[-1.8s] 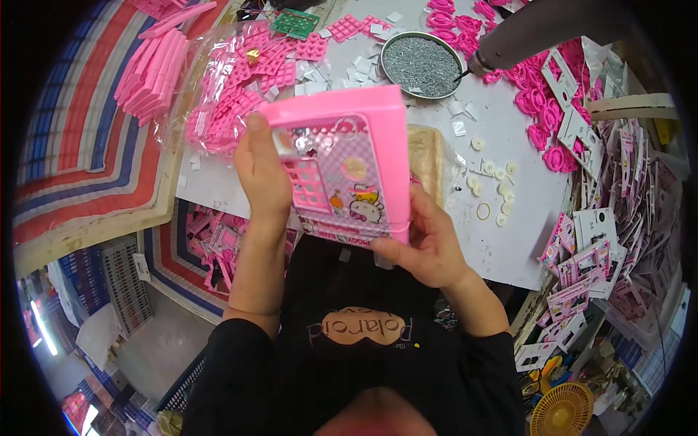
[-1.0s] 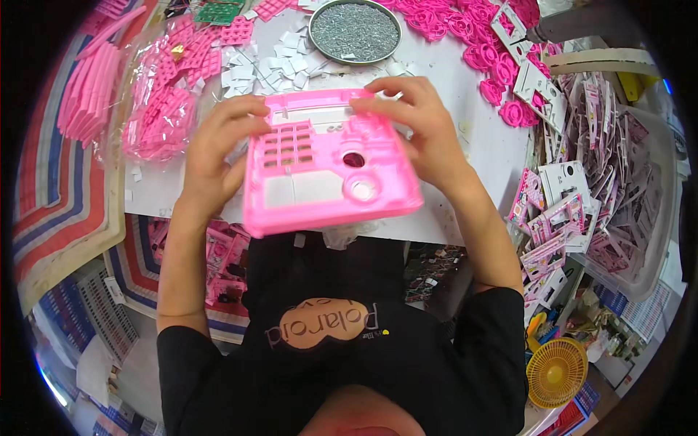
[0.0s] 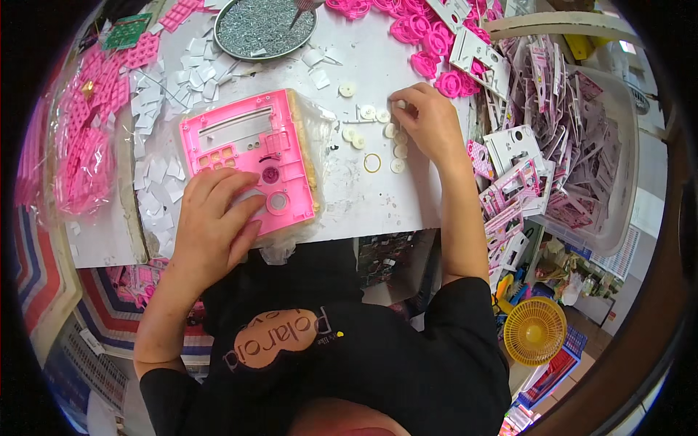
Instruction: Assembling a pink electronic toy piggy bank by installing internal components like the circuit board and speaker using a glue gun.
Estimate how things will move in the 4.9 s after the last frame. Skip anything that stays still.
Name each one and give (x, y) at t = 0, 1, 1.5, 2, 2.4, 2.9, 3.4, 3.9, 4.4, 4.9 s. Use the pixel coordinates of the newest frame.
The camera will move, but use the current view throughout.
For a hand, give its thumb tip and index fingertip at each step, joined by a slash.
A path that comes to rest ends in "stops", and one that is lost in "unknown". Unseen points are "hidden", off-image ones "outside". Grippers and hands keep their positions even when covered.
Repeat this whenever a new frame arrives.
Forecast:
small white plastic disc: (399, 105) (271, 213) (270, 200) (270, 187) (269, 177) stops
grey electric screwdriver: (309, 4) (309, 4) (309, 4) (309, 4) (309, 4) (493, 168) (481, 210) (445, 168) (389, 172) (487, 49)
left hand: (250, 223)/(256, 200) (264, 227)/(259, 226) (195, 182)/(189, 172) (259, 29)/(257, 29) (272, 17)/(271, 16) (272, 209)/(262, 202) (279, 217)/(264, 194) (272, 220)/(269, 188) (273, 213)/(272, 190) (127, 94)/(114, 88)
right hand: (399, 107)/(399, 96) (277, 211)/(276, 198) (281, 166)/(280, 154) (280, 168)/(281, 142) outside (368, 220)/(337, 122) (325, 279)/(326, 205) (288, 193)/(303, 147) (259, 197)/(268, 171) (398, 49)/(391, 2)

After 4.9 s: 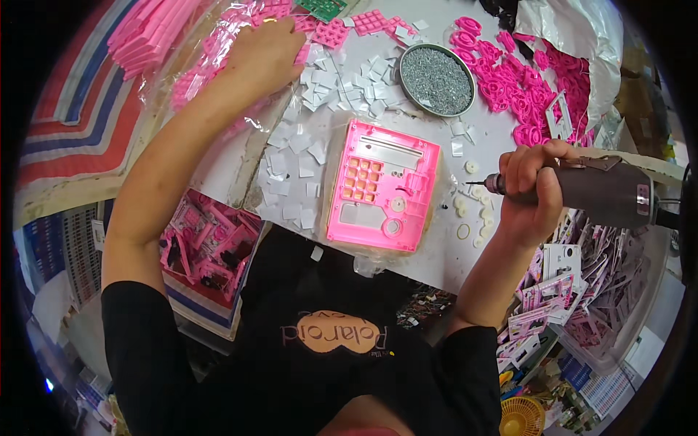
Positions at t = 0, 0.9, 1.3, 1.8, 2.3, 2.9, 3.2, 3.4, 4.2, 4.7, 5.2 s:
grey electric screwdriver: (583, 190) (610, 102) stops
green and brown circuit board with wires: (322, 8) (322, 8) (322, 8) (317, 34) (306, 109) (319, 206) (354, 112) (330, 112) (271, 149) (275, 161) (303, 181)
left hand: (300, 59)/(291, 44) (285, 91)/(291, 71) outside outside (265, 85)/(301, 76) (301, 177)/(310, 173) (292, 195)/(296, 164) (331, 193)/(328, 156) (249, 163)/(257, 125) (240, 153)/(270, 113) (274, 170)/(295, 136)
right hand: (545, 174)/(550, 139) (366, 178)/(371, 154) (345, 243)/(359, 175) (344, 242)/(358, 180) (476, 117)/(476, 74) (350, 198)/(349, 192) (369, 134)/(364, 136) (344, 163)/(342, 138) (384, 162)/(383, 133) (319, 172)/(311, 143) (353, 207)/(329, 169)

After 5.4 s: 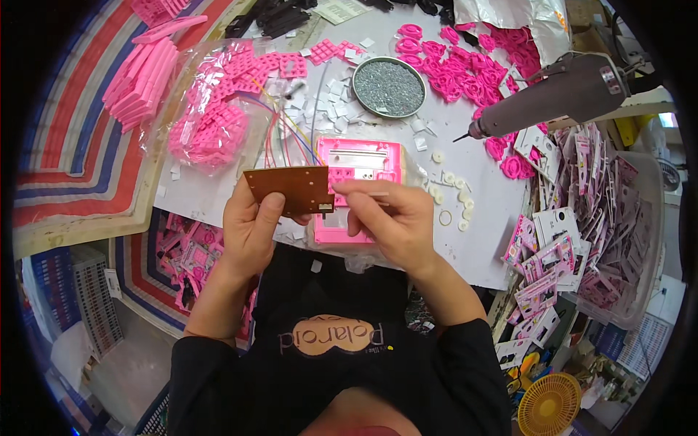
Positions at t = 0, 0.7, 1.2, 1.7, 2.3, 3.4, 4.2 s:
grey electric screwdriver: (548, 100) (548, 100) (548, 100) (548, 100) (548, 100) (548, 100) (462, 140)
green and brown circuit board with wires: (289, 191) (353, 252) (347, 190) (344, 187) stops
left hand: (273, 193)/(285, 174) (338, 278)/(347, 246) (329, 271)/(318, 210) (299, 239)/(294, 190) (327, 243)/(331, 201) (383, 82)/(373, 79) (360, 194)/(359, 187)
right hand: (353, 202)/(338, 185) (362, 262)/(349, 231) (348, 188)/(346, 165) (346, 181)/(349, 161) (349, 171)/(354, 132) (437, 190)/(449, 159) (459, 185)/(450, 129)

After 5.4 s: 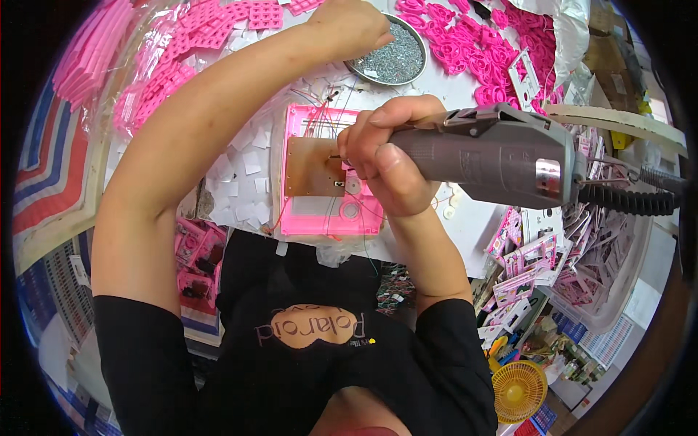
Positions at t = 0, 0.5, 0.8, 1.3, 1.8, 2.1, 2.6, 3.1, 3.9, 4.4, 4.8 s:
grey electric screwdriver: (474, 156) (470, 157) (470, 158) (445, 154) (486, 237) (457, 204) (441, 203) (479, 207) (448, 83) (556, 62) (556, 62)
small copper foil tab on a wire: hidden hidden hidden hidden hidden (263, 232) hidden hidden hidden (310, 203) (307, 204)
left hand: (375, 37)/(358, 38) (338, 99)/(334, 88) (306, 190)/(302, 183) (310, 190)/(306, 183) (310, 206)/(305, 201) (270, 180)/(258, 185) (295, 199)/(289, 194) (298, 196)/(288, 180) (326, 242)/(335, 231) (304, 210)/(302, 196) (296, 208)/(299, 197)
right hand: (375, 149)/(380, 109) (361, 152)/(370, 113) (356, 152)/(368, 117) (328, 158)/(349, 134) (362, 264)/(359, 201) (329, 210)/(343, 177) (316, 228)/(325, 188) (316, 213)/(323, 162) (307, 119)/(325, 52) (322, 204)/(302, 165) (315, 207)/(320, 196)

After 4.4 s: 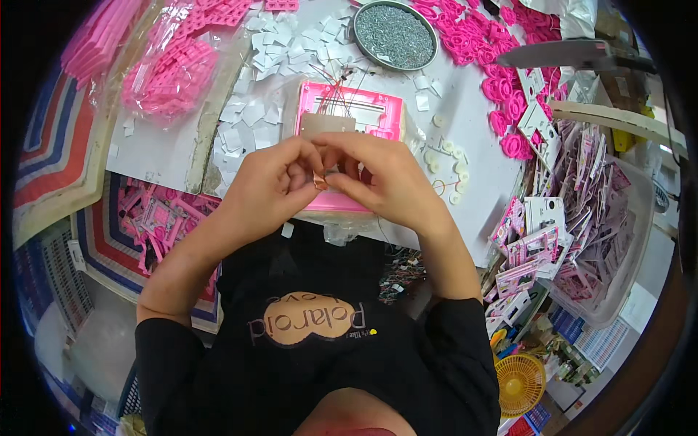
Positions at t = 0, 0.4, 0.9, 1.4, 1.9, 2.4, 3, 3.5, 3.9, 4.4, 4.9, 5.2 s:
small white backing paper: hidden hidden hidden hidden hidden hidden hidden hidden (310, 177) (315, 167) (320, 158) hidden
left hand: (314, 186)/(313, 172) (306, 184)/(309, 173) (309, 184)/(306, 175) (306, 184)/(308, 179) (302, 184)/(301, 177) (306, 183)/(302, 176) (302, 185)/(301, 174) (314, 183)/(315, 180) (312, 175)/(317, 175) (313, 176)/(314, 168) (311, 153)/(304, 134) (286, 195)/(273, 183)
right hand: (333, 180)/(314, 140) (326, 183)/(331, 172) (318, 180)/(331, 175) (322, 181)/(332, 175) (323, 174)/(334, 173) (322, 175)/(332, 173) (323, 176)/(332, 174) (328, 187)/(330, 171) (325, 196)/(324, 184) (324, 195)/(322, 183) (334, 213)/(322, 194) (335, 206)/(318, 185)

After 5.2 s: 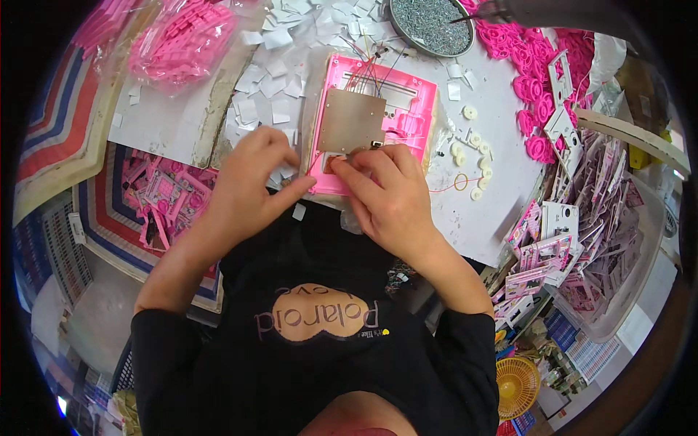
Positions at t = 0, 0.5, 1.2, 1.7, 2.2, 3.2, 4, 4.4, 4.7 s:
left hand: (304, 175)/(290, 161) (324, 167)/(327, 147) (327, 167)/(328, 159) (326, 159)/(327, 145) (295, 190)/(296, 163) (329, 173)/(343, 156) (339, 213)/(360, 192) (351, 221)/(389, 197) (355, 222)/(383, 195)
right hand: (355, 191)/(340, 167) (357, 194)/(348, 171) (353, 192)/(350, 174) (352, 193)/(343, 162) (361, 199)/(337, 162) (384, 182)/(388, 168) (396, 205)/(399, 199) (397, 204)/(402, 191) (406, 197)/(401, 185)

